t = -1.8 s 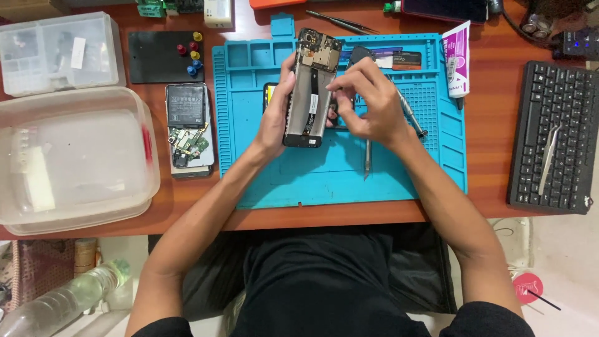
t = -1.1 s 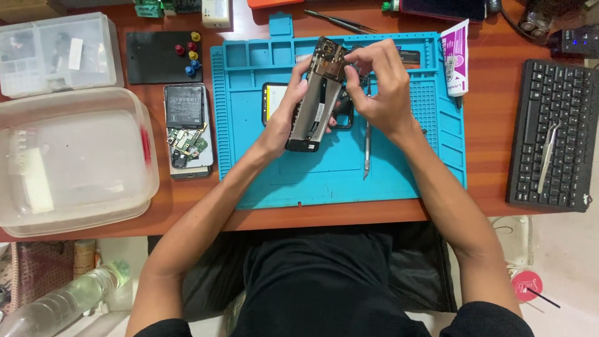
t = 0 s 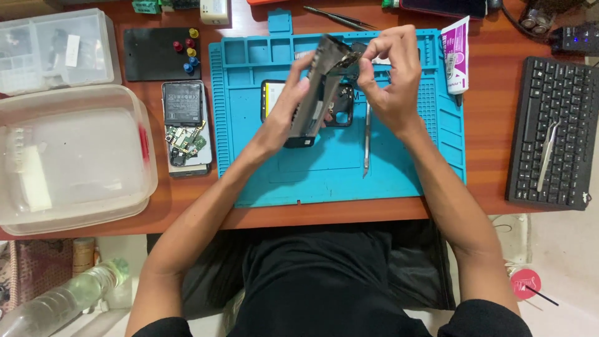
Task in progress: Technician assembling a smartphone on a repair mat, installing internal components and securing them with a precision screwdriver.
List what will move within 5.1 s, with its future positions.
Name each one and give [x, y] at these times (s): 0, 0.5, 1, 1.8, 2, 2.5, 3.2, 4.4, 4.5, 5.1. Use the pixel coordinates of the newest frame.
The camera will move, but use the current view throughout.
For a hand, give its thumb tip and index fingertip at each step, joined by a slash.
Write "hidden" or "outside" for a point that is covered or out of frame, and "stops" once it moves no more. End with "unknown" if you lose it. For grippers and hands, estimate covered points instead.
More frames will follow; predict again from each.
grey phone chassis with black flex cable: [316, 94] [259, 57] [280, 66] [305, 112] [306, 116] [306, 107] [316, 107] [317, 112] stops
small phone motherboard: [348, 61] [315, 98] [321, 102] hidden hidden hidden hidden hidden hidden hidden
left hand: [304, 83]/[316, 55] [229, 47]/[239, 17] [254, 52]/[271, 28] [309, 93]/[309, 65] [316, 99]/[318, 74] [305, 82]/[302, 73] [312, 90]/[315, 77] stops
right hand: [363, 57]/[366, 60] [329, 92]/[333, 90] [328, 85]/[331, 79] [316, 129]/[316, 60] [315, 141]/[308, 67] [313, 134]/[324, 80] [314, 135]/[318, 81] [320, 139]/[328, 96] stops

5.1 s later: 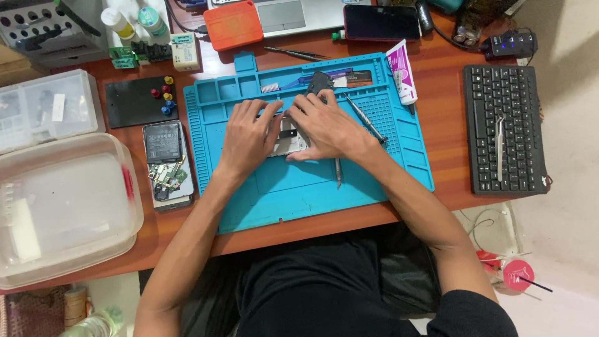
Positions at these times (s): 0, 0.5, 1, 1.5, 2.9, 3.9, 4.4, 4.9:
grey phone chassis with black flex cable: [286, 135] [288, 136] [288, 134] [288, 132] [290, 134] [229, 77] [235, 78] [235, 78]
left hand: [280, 117]/[282, 106] [281, 117]/[283, 107] [282, 116]/[284, 106] [281, 115]/[284, 106] [282, 126]/[290, 119] [292, 129]/[296, 121] [297, 134]/[299, 132] [302, 138]/[295, 140]
right hand: [291, 158]/[293, 119] [293, 159]/[294, 119] [293, 158]/[291, 117] [291, 156]/[290, 116] [290, 155]/[292, 116] [243, 101]/[234, 49] [288, 121]/[287, 111] [299, 132]/[278, 110]

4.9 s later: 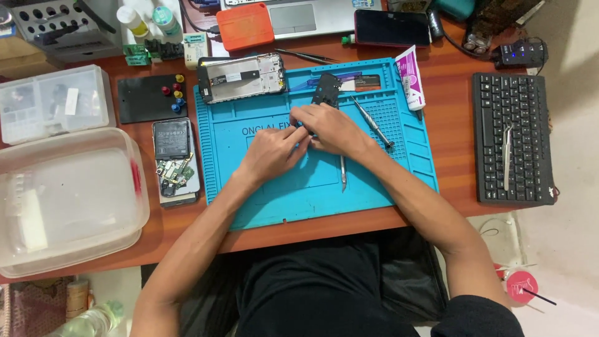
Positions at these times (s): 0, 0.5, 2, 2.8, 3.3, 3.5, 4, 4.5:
phone housing with black battery and green circuit boards: [176, 158] [176, 158] [176, 158] [176, 158] [176, 158] [176, 158] [170, 147] [171, 146]
left hand: [308, 140]/[301, 142] [392, 284]/[381, 282] [402, 330]/[382, 329] [408, 331]/[394, 336] [236, 186]/[216, 175] [198, 159]/[147, 142] [195, 161]/[153, 136] [194, 165]/[150, 135]
right hand: [305, 135]/[286, 112] [291, 135]/[294, 125] stops

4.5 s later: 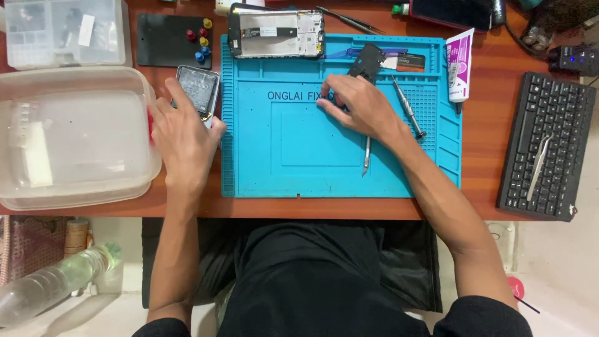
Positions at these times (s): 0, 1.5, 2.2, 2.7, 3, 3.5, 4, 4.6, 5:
phone housing with black battery and green circuit boards: [197, 97] [243, 101] [243, 93] stops
beige-backed display panel with orange flex: hidden [298, 119] [304, 115] [305, 112] [298, 116] [255, 108] [196, 105] [226, 102] [226, 103]
silver phone frame with black rim: hidden hidden hidden hidden [320, 115] [301, 116] [295, 117] [292, 116] [289, 120]
left hand: [214, 122]/[171, 81] [251, 122]/[238, 89] [301, 142]/[293, 106] [300, 142]/[298, 101] [291, 133]/[284, 106] [242, 118]/[242, 105] [182, 116]/[173, 88] [205, 109]/[204, 88] [217, 122]/[213, 96]
right hand: [322, 102]/[325, 96] [338, 81]/[343, 79] [339, 77]/[340, 76] [334, 85]/[330, 85] [339, 78]/[334, 76] [331, 99]/[329, 89] [309, 132]/[312, 128] [311, 109]/[315, 107] [300, 100]/[296, 94]

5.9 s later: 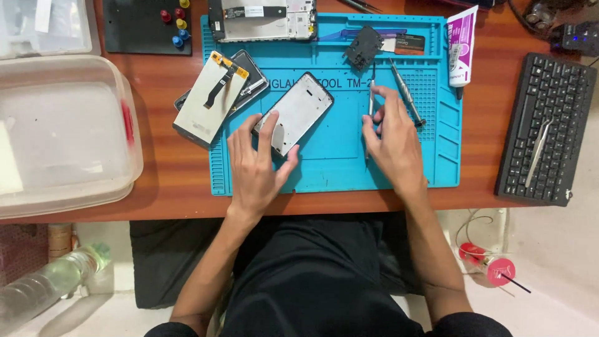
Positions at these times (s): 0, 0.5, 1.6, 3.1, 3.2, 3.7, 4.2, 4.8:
silver phone frame with black rim: [293, 113] [300, 121] [314, 118] stops
metal scalpel knife: [371, 112] [434, 135] [363, 160] [365, 161] [365, 161] [363, 156] [367, 153] [368, 156]
left hand: [295, 148]/[277, 113] [286, 155]/[286, 120] [326, 139]/[316, 89] stops
right hand: [366, 120]/[373, 92] [406, 146]/[410, 124] [347, 150]/[346, 147] [345, 147]/[353, 152] [347, 149]/[356, 156] [345, 141]/[355, 152] stops

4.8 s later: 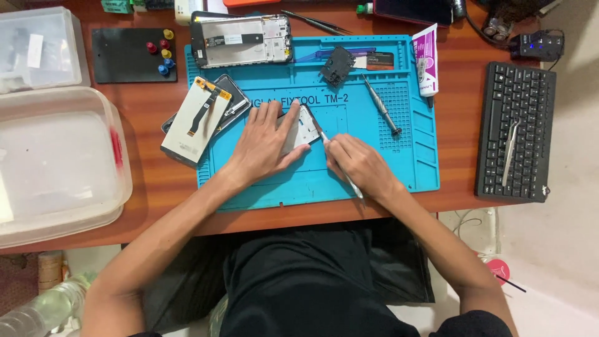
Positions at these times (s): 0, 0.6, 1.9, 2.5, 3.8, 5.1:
metal scalpel knife: [338, 161] [334, 149] stops
right hand: [325, 151]/[335, 161] [320, 137]/[330, 148] [320, 138]/[331, 147] [319, 134]/[329, 144] [320, 134]/[325, 139] [323, 135]/[327, 138]

